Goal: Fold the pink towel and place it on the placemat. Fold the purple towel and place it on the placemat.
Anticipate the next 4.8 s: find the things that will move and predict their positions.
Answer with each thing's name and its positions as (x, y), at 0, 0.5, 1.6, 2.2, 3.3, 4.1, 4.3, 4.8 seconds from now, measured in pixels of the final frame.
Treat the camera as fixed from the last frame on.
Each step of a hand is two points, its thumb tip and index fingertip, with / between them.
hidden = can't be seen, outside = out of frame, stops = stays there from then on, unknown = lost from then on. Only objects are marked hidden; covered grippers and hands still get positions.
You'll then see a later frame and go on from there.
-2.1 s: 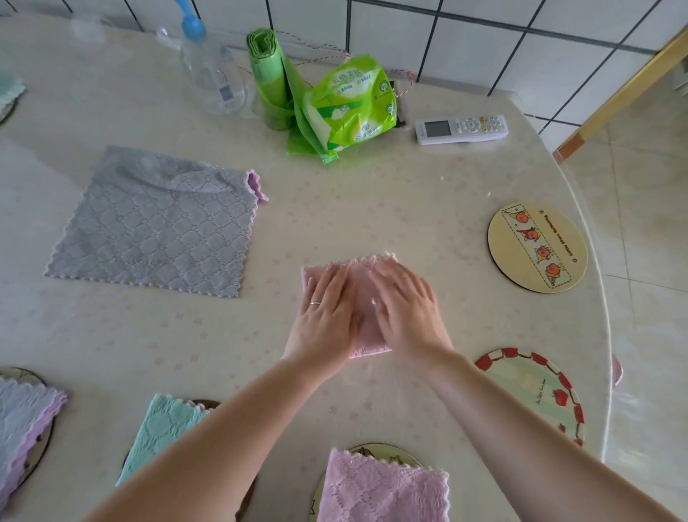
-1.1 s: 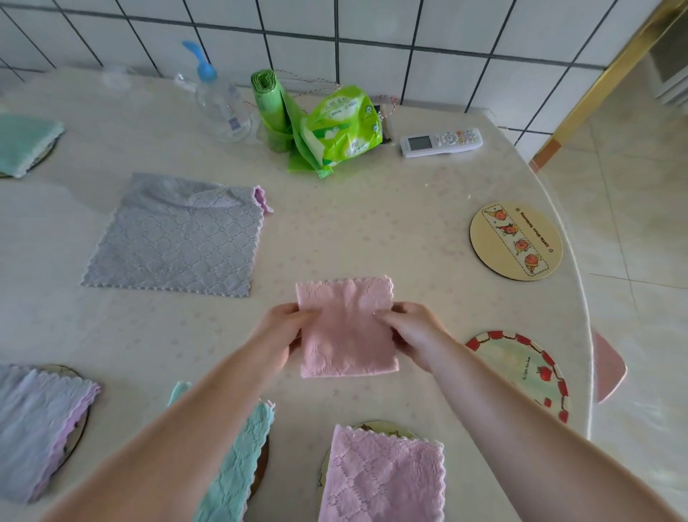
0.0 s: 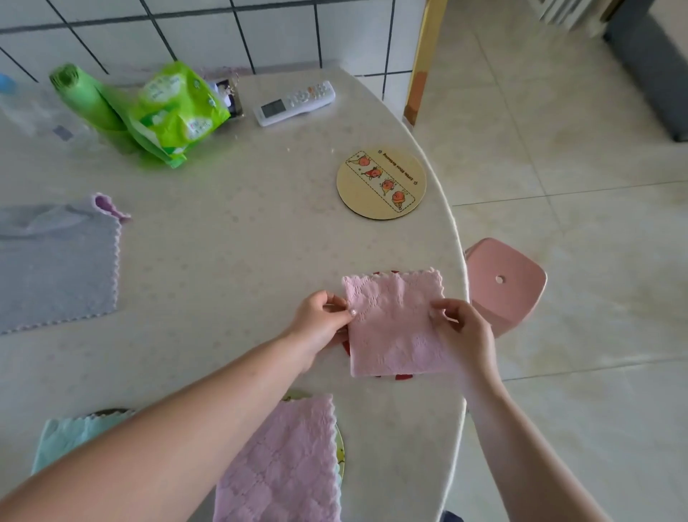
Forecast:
purple towel with gray reverse: (54, 264) (54, 264) (54, 264) (45, 258) (147, 367) (117, 212) (192, 294) (224, 309)
left hand: (355, 312)/(347, 307) (373, 339)/(369, 305) (54, 364)/(51, 338) (21, 342)/(10, 322) outside outside (36, 373)/(23, 379) (103, 332)/(104, 331)
right hand: (435, 311)/(430, 302) (423, 322)/(419, 293) (100, 370)/(111, 327) (75, 326)/(87, 289) (201, 318)/(180, 285) (220, 178)/(209, 168) (283, 295)/(270, 294) (281, 262)/(279, 271)

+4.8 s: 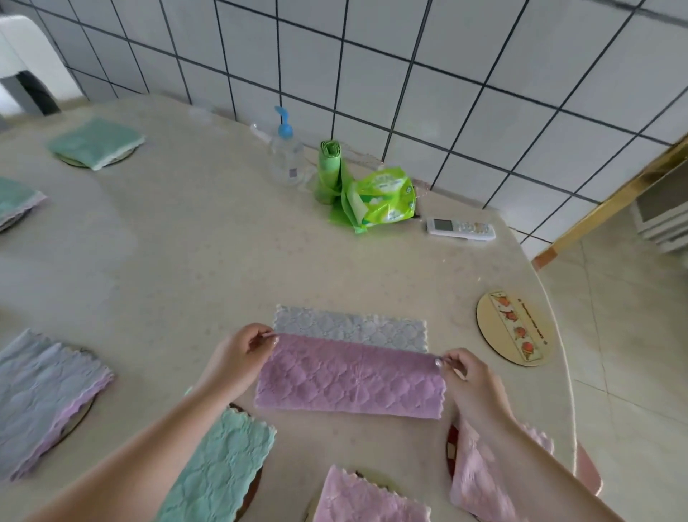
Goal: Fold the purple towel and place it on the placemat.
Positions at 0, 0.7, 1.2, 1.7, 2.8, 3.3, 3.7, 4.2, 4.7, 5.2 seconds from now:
purple towel with gray reverse: (351, 366) (350, 347) (349, 346) (352, 347) (348, 348) (352, 351) (353, 353) (347, 342) (347, 337) (345, 334)
left hand: (274, 339)/(279, 340) (283, 302)/(283, 305) (343, 352)/(341, 329) (329, 357)/(327, 337) (300, 350)/(314, 350) (305, 384)/(323, 381) (299, 384)/(325, 372) (307, 359)/(297, 377) (311, 333)/(302, 349) (307, 328)/(300, 339)
right hand: (439, 360)/(437, 368) (420, 316)/(421, 321) (354, 352)/(355, 333) (391, 344)/(390, 325) (382, 356)/(384, 351) (376, 384)/(384, 378) (400, 399)/(387, 377) (382, 368)/(390, 380) (379, 346)/(392, 362) (377, 338)/(381, 351)

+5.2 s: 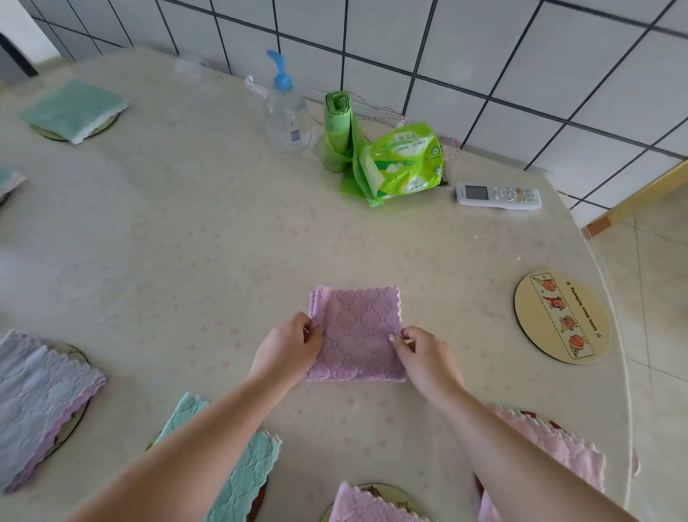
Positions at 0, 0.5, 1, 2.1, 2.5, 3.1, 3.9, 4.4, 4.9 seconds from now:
light pink towel: (554, 457) (554, 457) (554, 457) (554, 457) (554, 457) (554, 457) (554, 457) (554, 457) (604, 520)
purple towel with gray reverse: (357, 334) (355, 334) (356, 336) (512, 421) (576, 386) (572, 314) stops
left hand: (315, 324)/(306, 335) (354, 353)/(350, 316) (327, 353)/(314, 314) (460, 420)/(472, 405) (529, 377)/(540, 358) (532, 310)/(531, 286) (527, 329)/(494, 305) (492, 403)/(491, 390) (500, 433)/(506, 412)
right hand: (395, 334)/(400, 349) (362, 347)/(358, 319) (397, 354)/(402, 321) (551, 407)/(550, 404) (615, 393)/(605, 384) (609, 323)/(607, 320) (603, 349)/(599, 342) (614, 454)/(612, 435) (600, 466)/(601, 446)

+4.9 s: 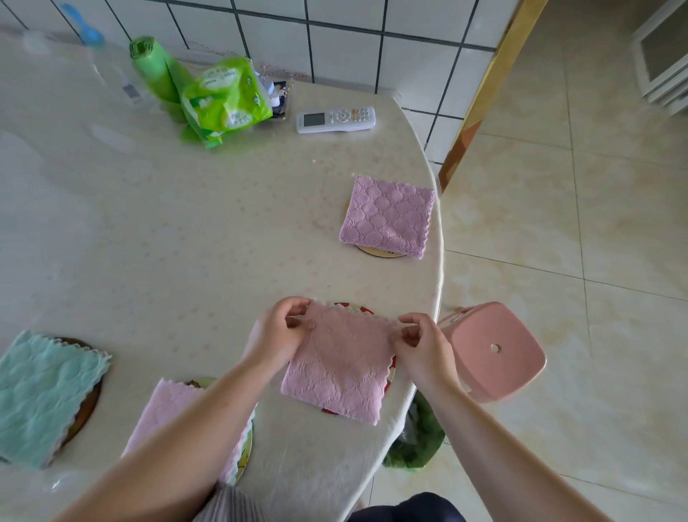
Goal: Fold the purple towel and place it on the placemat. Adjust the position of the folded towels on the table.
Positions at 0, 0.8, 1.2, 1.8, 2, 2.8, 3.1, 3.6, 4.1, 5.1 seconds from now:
light pink towel: (341, 361) (354, 351) stops
pink quilted towel: (183, 428) (183, 428) (199, 442) (195, 449) stops
mint green towel: (45, 396) (45, 396) (45, 396) (45, 396) (45, 396) (65, 392) (62, 393) (60, 398) (78, 393) (78, 393)
left hand: (311, 322)/(314, 303) (147, 428)/(151, 407) (142, 446)/(143, 426) (105, 449)/(110, 422) (35, 458)/(33, 438) outside outside outside outside outside
right hand: (394, 334)/(398, 319) (301, 394)/(300, 382) (219, 470)/(231, 452) (230, 466)/(242, 452) (192, 468)/(187, 459) (62, 424)/(87, 420) (62, 422)/(49, 440) (56, 414)/(54, 421) outside outside

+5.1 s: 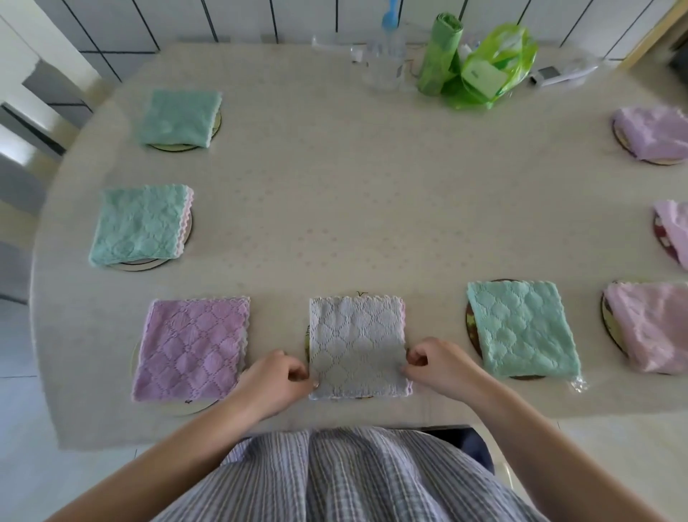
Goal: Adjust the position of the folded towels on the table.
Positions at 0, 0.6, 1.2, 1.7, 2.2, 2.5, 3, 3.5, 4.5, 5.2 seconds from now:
purple quilted towel: (193, 349) (193, 349) (214, 343) (219, 351) (227, 352) (231, 352) (239, 351) (246, 370) (246, 370) hidden
mint green towel with pink trim: (142, 224) (142, 224) (142, 224) (142, 224) (142, 224) (142, 224) (142, 224) (142, 224) (162, 240) (172, 252)
left hand: (318, 381)/(304, 391) (208, 367)/(210, 367) (151, 373)/(128, 395) (144, 385)/(97, 402) (148, 353)/(127, 371) (143, 360)/(131, 372) (146, 376)/(114, 393) (79, 281)/(78, 283) (106, 225)/(98, 223) (107, 161)/(108, 160)
right hand: (398, 367)/(422, 377) (361, 320)/(356, 326) (233, 372)/(250, 361) (229, 383)/(238, 376) (225, 356)/(243, 342) (231, 359)/(239, 343) (223, 379)/(237, 387) (206, 296)/(204, 301) (175, 233)/(177, 219) (188, 173)/(195, 164)

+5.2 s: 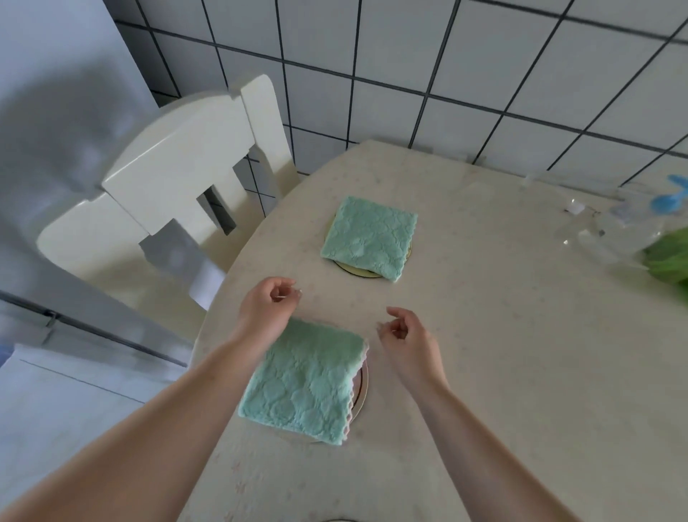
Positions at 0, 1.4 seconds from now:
left hand: (298, 286)/(296, 280) (371, 237)/(366, 213)
right hand: (380, 324)/(384, 308) (374, 243)/(382, 217)

